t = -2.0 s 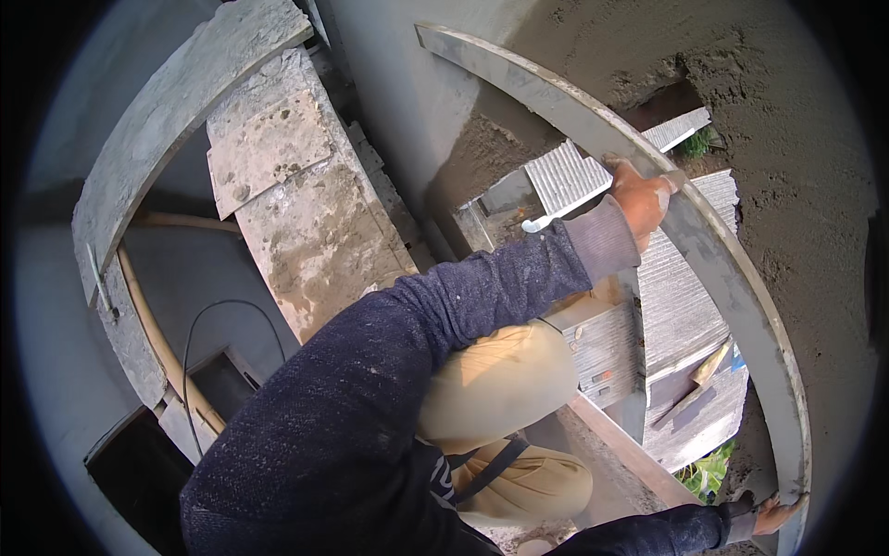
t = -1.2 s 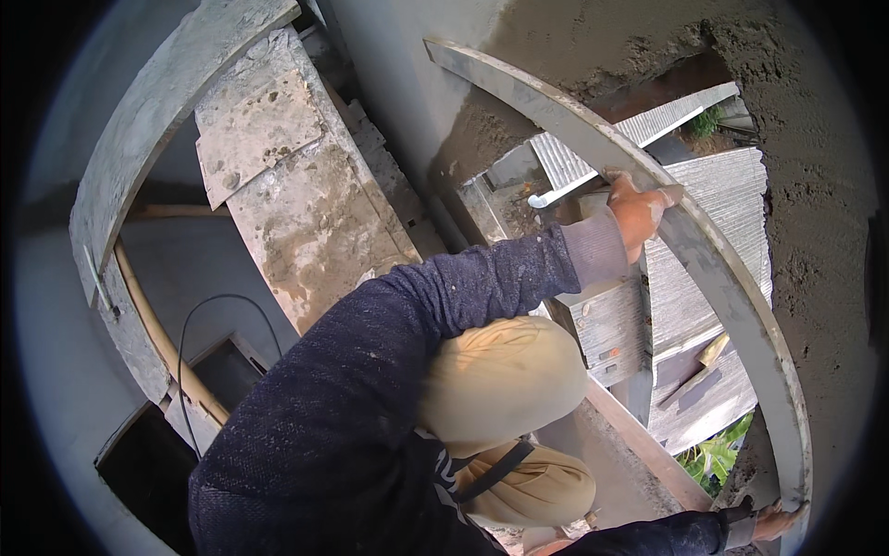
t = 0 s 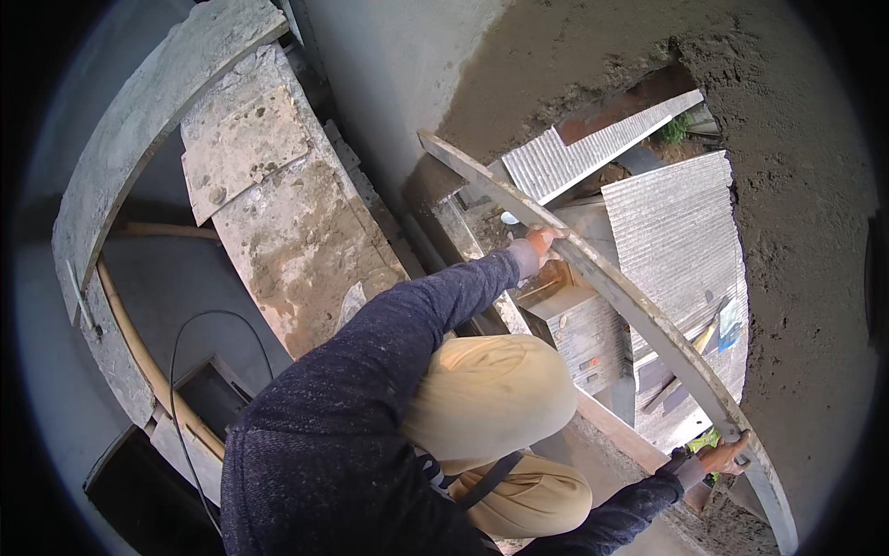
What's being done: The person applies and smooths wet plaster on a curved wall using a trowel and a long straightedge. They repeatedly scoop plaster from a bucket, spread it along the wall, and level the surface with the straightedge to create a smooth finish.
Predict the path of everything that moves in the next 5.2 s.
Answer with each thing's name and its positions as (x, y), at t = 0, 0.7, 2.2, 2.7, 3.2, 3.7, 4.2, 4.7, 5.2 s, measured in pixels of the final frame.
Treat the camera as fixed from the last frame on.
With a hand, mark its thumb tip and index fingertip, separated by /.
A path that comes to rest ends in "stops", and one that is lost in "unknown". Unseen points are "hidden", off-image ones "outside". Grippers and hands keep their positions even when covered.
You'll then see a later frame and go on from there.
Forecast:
long metal straightedge: (628, 300) (629, 289) (774, 215) (668, 294) hidden (806, 359) (786, 352) (776, 346) (762, 348)
left hand: (560, 235)/(555, 229) (580, 234)/(567, 226) (724, 69)/outside (561, 153)/(530, 99) unknown
right hand: (746, 428)/(750, 456) (744, 452)/(763, 455) (789, 458)/(784, 475) (717, 415)/(711, 434) unknown

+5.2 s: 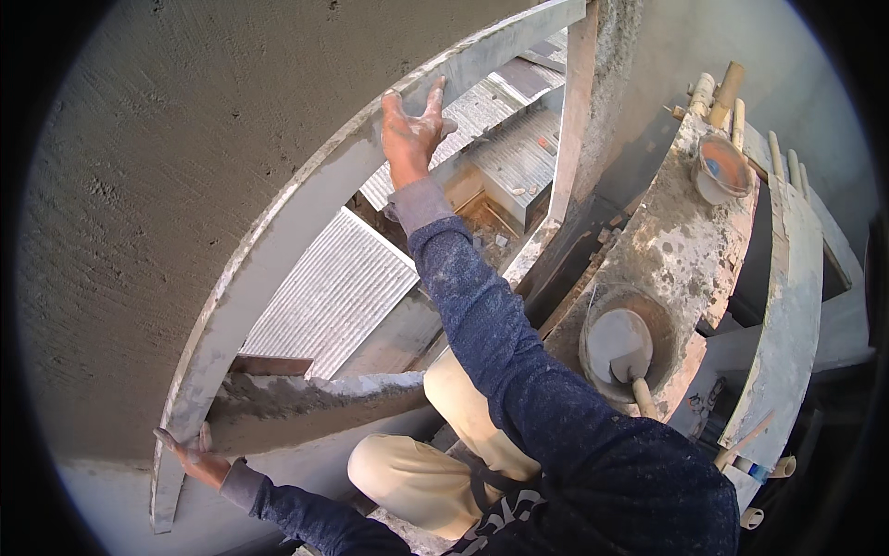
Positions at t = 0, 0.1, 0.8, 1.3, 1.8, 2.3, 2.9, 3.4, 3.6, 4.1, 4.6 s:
long metal straightedge: (292, 229) (277, 194) (371, 263) (324, 232) (108, 170) (316, 261) (237, 166) hidden hidden hidden hidden
left hand: (161, 443)/(153, 429) (145, 450)/(139, 436) (242, 441)/(235, 430) (211, 428)/(210, 414) (97, 444)/(95, 425) (208, 437)/(208, 426) (138, 436)/(150, 428) unknown
right hand: (387, 94)/(445, 75) (366, 67)/(433, 47) (442, 159)/(481, 138) (418, 101)/(467, 85) outside (425, 124)/(466, 108) outside unknown

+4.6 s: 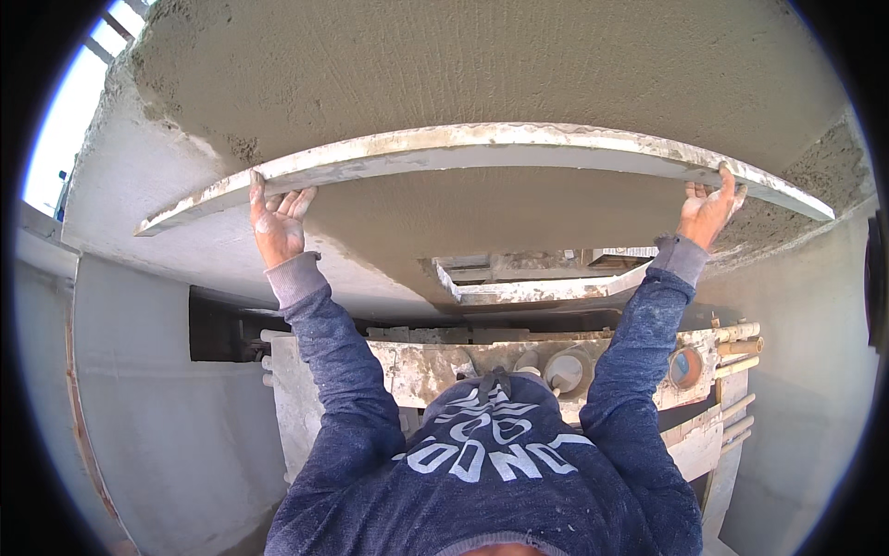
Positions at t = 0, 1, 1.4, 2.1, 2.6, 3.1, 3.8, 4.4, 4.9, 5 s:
long metal straightedge: (493, 146) outside (515, 90) (496, 232) (470, 297) (349, 333) (140, 351) (149, 236) (201, 262) (208, 254)
left hand: (254, 185)/(262, 178) (186, 141)/(197, 129) (222, 161)/(236, 160) (318, 225)/(324, 229) (316, 280)/(329, 285) (191, 303)/(202, 294) (53, 340)/(60, 316) (142, 221)/(123, 244) (163, 207)/(137, 234) (177, 210)/(146, 242)
right hand: (720, 166)/(742, 185) (725, 5)/(761, 50) (673, 95)/(697, 124) (583, 227)/(599, 239) (549, 300)/(563, 306) (502, 336)/(492, 338) (510, 323)/(509, 318) (542, 357)/(539, 346) (531, 379)/(540, 371) (533, 395)/(541, 390)

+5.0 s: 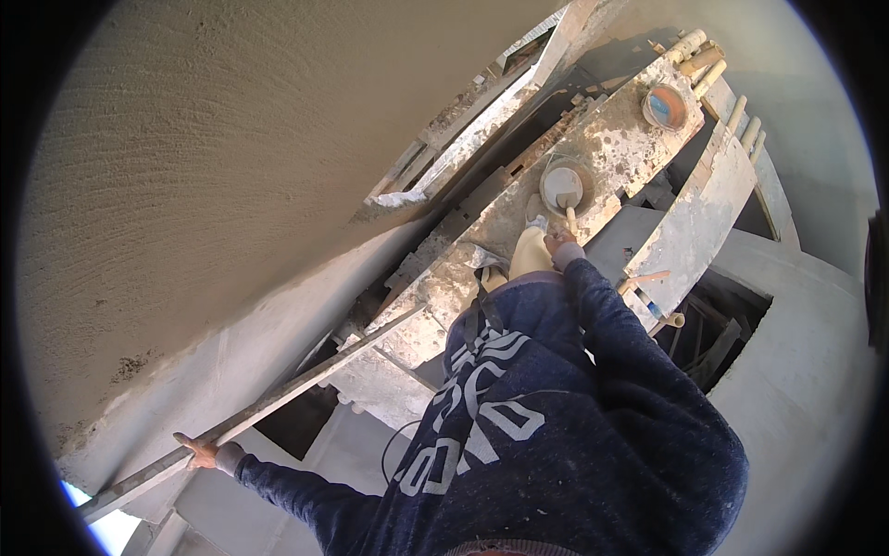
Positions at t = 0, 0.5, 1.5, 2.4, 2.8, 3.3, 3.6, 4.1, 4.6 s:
long metal straightedge: (229, 428) (278, 427) (301, 399) stops
mortar-coated white bucket: (565, 186) (565, 186) (565, 186) (559, 185) (506, 189) (423, 246) (404, 283) (388, 317) (408, 328)
pointed trowel with wooden handle: (568, 208) (568, 208) (564, 202) (587, 192) (531, 207) (456, 215) (417, 259) (286, 373) (147, 346)
left hand: (182, 442)/(198, 477) (252, 420)/(259, 444) (500, 229)/(483, 226) (548, 205)/(534, 190) (507, 223)/(477, 209) (446, 276)/(417, 288) (429, 308)/(410, 321) (422, 333)/(412, 337) (439, 343)/(430, 351)
right hand: (544, 240)/(546, 227) (569, 237)/(574, 231) (570, 221)/(577, 219) (609, 220)/(608, 206) (551, 216)/(549, 201) (511, 207)/(491, 187) (467, 235)/(439, 218) (275, 393)/(259, 358) (149, 369)/(130, 337)

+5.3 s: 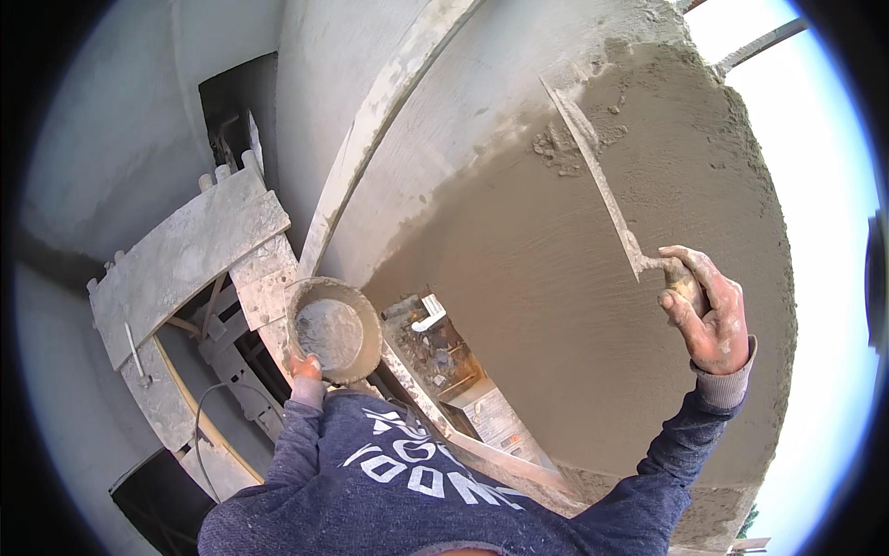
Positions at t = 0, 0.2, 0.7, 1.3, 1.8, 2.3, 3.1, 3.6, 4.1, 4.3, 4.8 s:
mortar-coated white bucket: (333, 331) (330, 330) (313, 348) (350, 350) (342, 346) (311, 353) (332, 345) (320, 342) (309, 351) stops
pointed trowel with wooden handle: (614, 215) (548, 232) (506, 285) (359, 355) (353, 349) (350, 338) (342, 344) (337, 344) (356, 329) (357, 330) (376, 310)
left hand: (309, 355)/(295, 347) (307, 356)/(297, 346) (292, 376)/(278, 358) (329, 382)/(313, 364) (324, 371)/(311, 358) (299, 371)/(289, 360) (315, 359)/(309, 347) (304, 357)/(301, 348) (287, 367)/(286, 360) stops
right hand: (662, 301)/(672, 256) (632, 276)/(632, 247) (543, 343)/(549, 324) (393, 386)/(391, 368) (384, 383)/(385, 371) (380, 357)/(383, 351) (361, 370)/(361, 356) (364, 364)/(363, 354) (381, 346)/(382, 338) (382, 338)/(383, 334) (392, 322)/(400, 315)

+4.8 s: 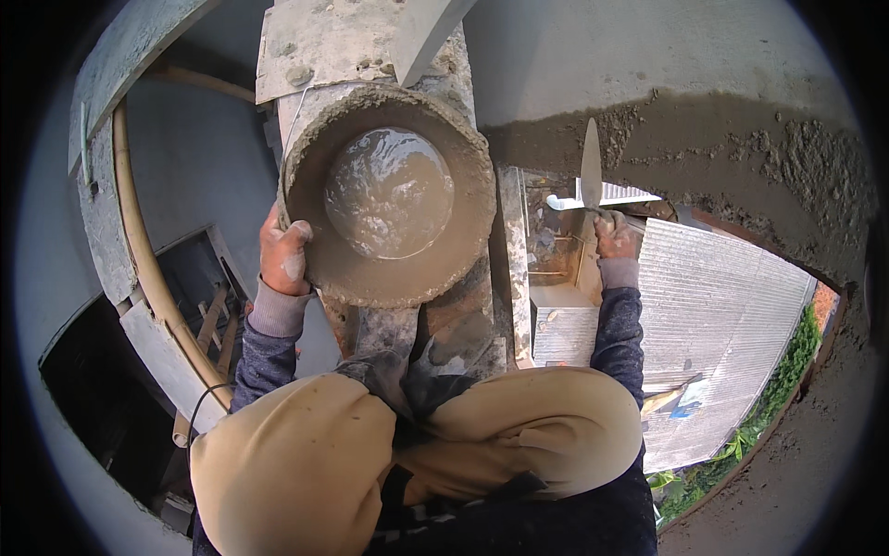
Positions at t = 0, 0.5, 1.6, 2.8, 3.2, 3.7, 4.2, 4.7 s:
mortar-coated white bucket: (388, 195) (378, 196) (434, 203) (446, 209) (395, 195) (367, 196) (280, 293) (280, 293)
pointed trowel with wooden handle: (592, 178) (644, 172) (462, 218) (614, 291) (422, 238) stops
left hand: (300, 229)/(305, 190) (297, 227)/(305, 190) (358, 228)/(360, 173) (378, 237)/(354, 182) (325, 219)/(328, 162) (301, 223)/(296, 193) unknown
right hand: (596, 218)/(611, 209) (642, 226)/(658, 215) (502, 273)/(503, 236) (652, 349)/(662, 319) (531, 236)/(527, 180) (713, 345)/(732, 238) unknown

